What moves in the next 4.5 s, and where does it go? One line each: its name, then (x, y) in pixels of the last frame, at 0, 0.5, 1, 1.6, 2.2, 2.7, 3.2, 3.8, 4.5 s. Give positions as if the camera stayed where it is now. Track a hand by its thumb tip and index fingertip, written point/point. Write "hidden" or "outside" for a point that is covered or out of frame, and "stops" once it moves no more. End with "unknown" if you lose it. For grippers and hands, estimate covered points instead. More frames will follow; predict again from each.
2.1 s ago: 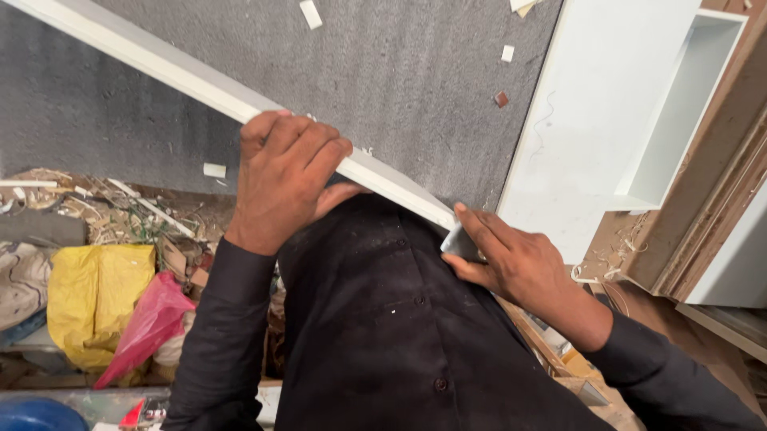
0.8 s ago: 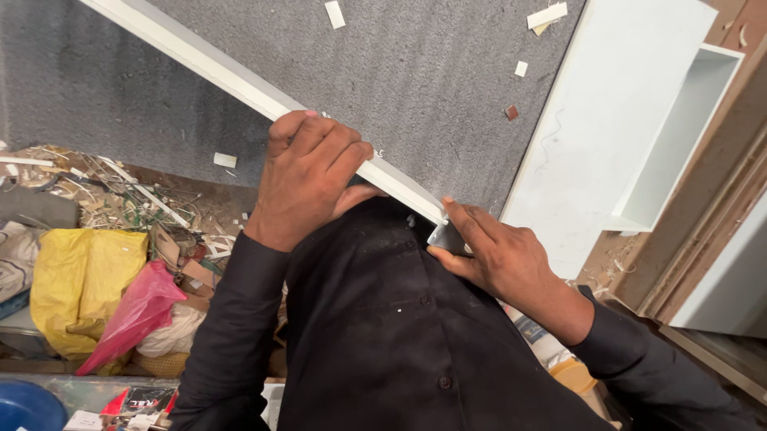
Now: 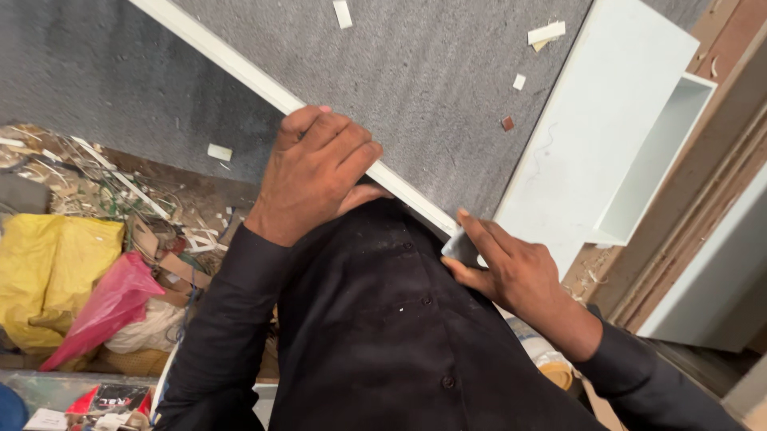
long white laminated board: (270, 90) (273, 95) (233, 75) (228, 67) (287, 123) (281, 118) (283, 118) (280, 118) (286, 120)
flat metal scraper blade: (463, 247) (449, 237) (452, 243) (419, 220) (396, 211) (390, 205) (426, 227) (436, 241) (437, 240)
left hand: (385, 193)/(374, 151) (388, 191)/(375, 149) (343, 174)/(323, 121) (346, 169)/(314, 122) (299, 143)/(267, 92) (294, 138)/(261, 89) stops
right hand: (446, 266)/(463, 210) (434, 254)/(450, 201) (437, 261)/(451, 206) (402, 240)/(416, 181) (386, 237)/(395, 173) (377, 226)/(392, 165) (412, 243)/(426, 189) (420, 260)/(435, 201) (422, 257)/(438, 202)

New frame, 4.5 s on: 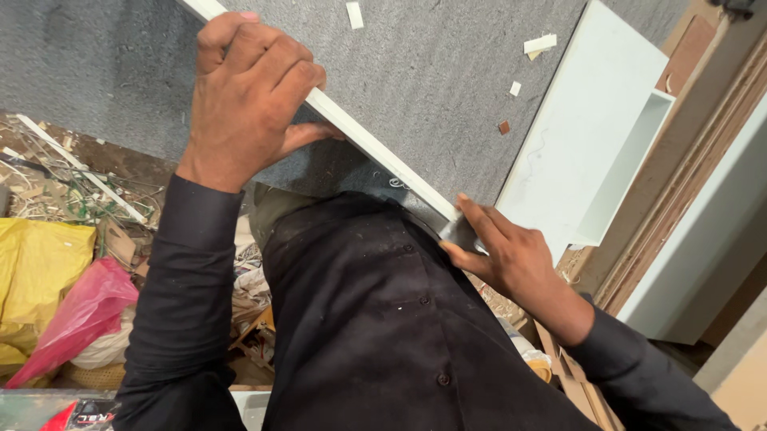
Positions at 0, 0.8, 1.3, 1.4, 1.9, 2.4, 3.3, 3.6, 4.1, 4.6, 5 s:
long white laminated board: (330, 111) (329, 113) (330, 120) (329, 121) (328, 121) (323, 121) (269, 93) (265, 90) (255, 91) (258, 97) (266, 102)
flat metal scraper blade: (461, 232) (461, 235) (419, 203) (421, 207) (408, 195) (395, 187) (316, 130) (338, 141) (339, 150) (325, 129) (320, 124)
left hand: (335, 128)/(310, 84) (329, 134)/(308, 88) (328, 129)/(306, 88) (327, 132)/(309, 90) (327, 132)/(308, 91) (325, 135)/(306, 89) (282, 102)/(243, 41) (258, 87)/(211, 11) (245, 80)/(196, 6) (253, 85)/(199, 10) (263, 88)/(202, 14)
right hand: (445, 250)/(463, 196) (442, 251)/(463, 198) (401, 222)/(424, 164) (404, 228)/(425, 167) (387, 215)/(408, 153) (377, 208)/(395, 144) (296, 151)/(312, 75) (320, 168)/(336, 92) (317, 172)/(334, 100) (308, 157)/(332, 88) (302, 151)/(330, 84)

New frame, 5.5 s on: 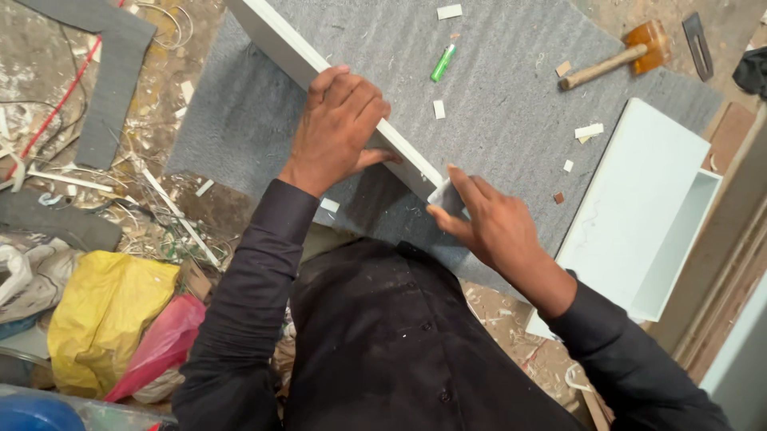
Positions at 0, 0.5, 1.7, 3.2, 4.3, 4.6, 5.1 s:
long white laminated board: (395, 150) (387, 140) (358, 116) (347, 118) (332, 113) stops
flat metal scraper blade: (448, 199) (434, 181) (399, 146) (382, 133) (363, 115) (361, 114) (344, 106)
left hand: (400, 159)/(384, 110) (399, 156)/(384, 106) (363, 127)/(350, 72) (328, 99)/(308, 34) (327, 92)/(304, 30) (328, 91)/(304, 29) (296, 71)/outside
right hand: (429, 215)/(453, 165) (420, 202)/(443, 151) (383, 169)/(408, 115) (361, 151)/(384, 95) (344, 135)/(369, 79) (341, 132)/(363, 74) (322, 127)/(344, 68)

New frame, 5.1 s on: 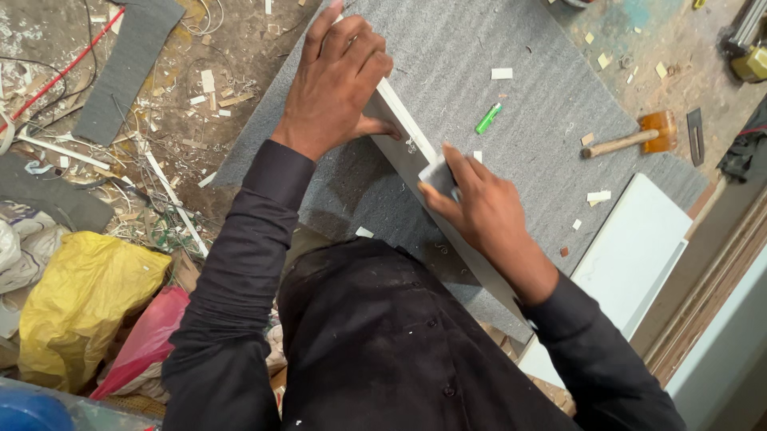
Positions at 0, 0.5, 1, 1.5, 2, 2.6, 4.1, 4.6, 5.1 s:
long white laminated board: (417, 177) (410, 180) (416, 190) (423, 198) (424, 203) (427, 199) (418, 192) (415, 186) (414, 185)
flat metal scraper blade: (440, 177) (437, 178) (422, 156) (402, 119) (412, 139) (411, 123) (379, 78) (364, 52) (368, 54)
left hand: (392, 132)/(383, 67) (403, 110)/(383, 57) (356, 30)/(346, 12) (356, 24)/(344, 11) (355, 27)/(345, 16) (324, 10)/(351, 9) (320, 14)/(350, 14) (309, 17)/(347, 6) (312, 15)/(354, 2)
right hand: (417, 193)/(445, 144) (416, 196)/(452, 142) (403, 171)/(438, 126) (383, 135)/(414, 90) (393, 156)/(425, 115) (389, 137)/(418, 91) (359, 94)/(388, 55) (344, 71)/(375, 27) (346, 70)/(376, 41)

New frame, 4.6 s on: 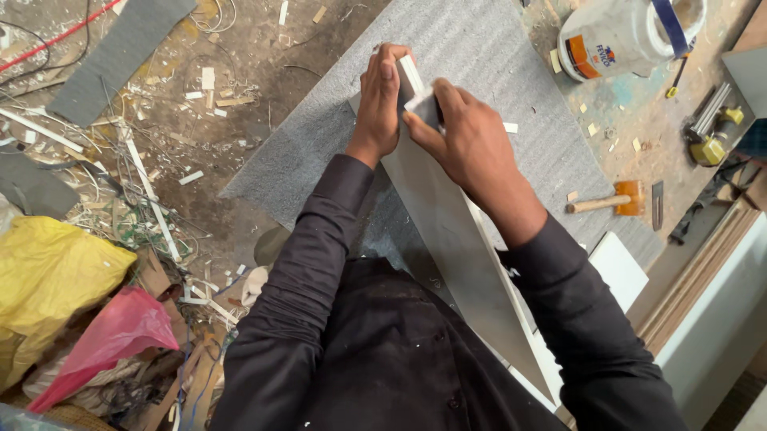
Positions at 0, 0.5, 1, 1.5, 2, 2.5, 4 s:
long white laminated board: (449, 233) (448, 232) (452, 228) (451, 224) (446, 228) (451, 238) (519, 282)
flat metal scraper blade: (425, 108) (431, 111) (413, 73) (418, 86) (411, 70) (421, 72) (596, 419)
left hand: (383, 68)/(410, 60) (386, 68)/(415, 57) (380, 68)/(409, 53) (382, 67)/(411, 57) (380, 70)/(408, 53) (386, 64)/(415, 61) (529, 273)/(520, 261)
right hand: (406, 122)/(438, 87) (410, 122)/(438, 100) (388, 86)/(423, 61) (395, 100)/(425, 67) (386, 82)/(424, 54) (398, 81)/(431, 59) (602, 400)/(611, 384)

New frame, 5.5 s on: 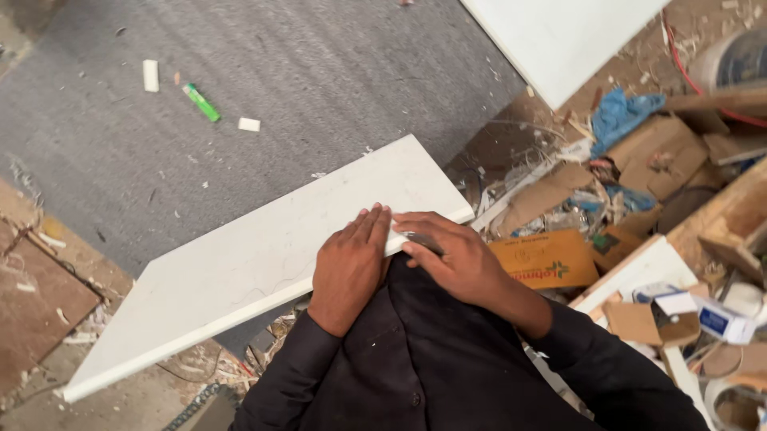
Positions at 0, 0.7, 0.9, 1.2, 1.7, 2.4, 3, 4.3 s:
long white laminated board: (264, 261) (284, 253) (286, 253) (284, 254) (283, 249) (272, 260) (277, 265) (263, 227)
flat metal scraper blade: (429, 244) (576, 205) (581, 217) (481, 230) (475, 217) (471, 234) (509, 251) (472, 232)
left hand: (380, 247)/(384, 212) (381, 260)/(387, 216) (380, 261)/(388, 220) (380, 253)/(386, 213) (378, 250)/(386, 212) (370, 261)/(378, 220) (380, 247)/(390, 212) (439, 201)/(405, 169)
right hand: (407, 244)/(395, 228) (552, 172)/(545, 169) (577, 183)/(565, 175) (460, 212)/(447, 201) (458, 212)/(447, 208) (450, 221)/(439, 209) (523, 196)/(478, 196) (456, 195)/(438, 170)

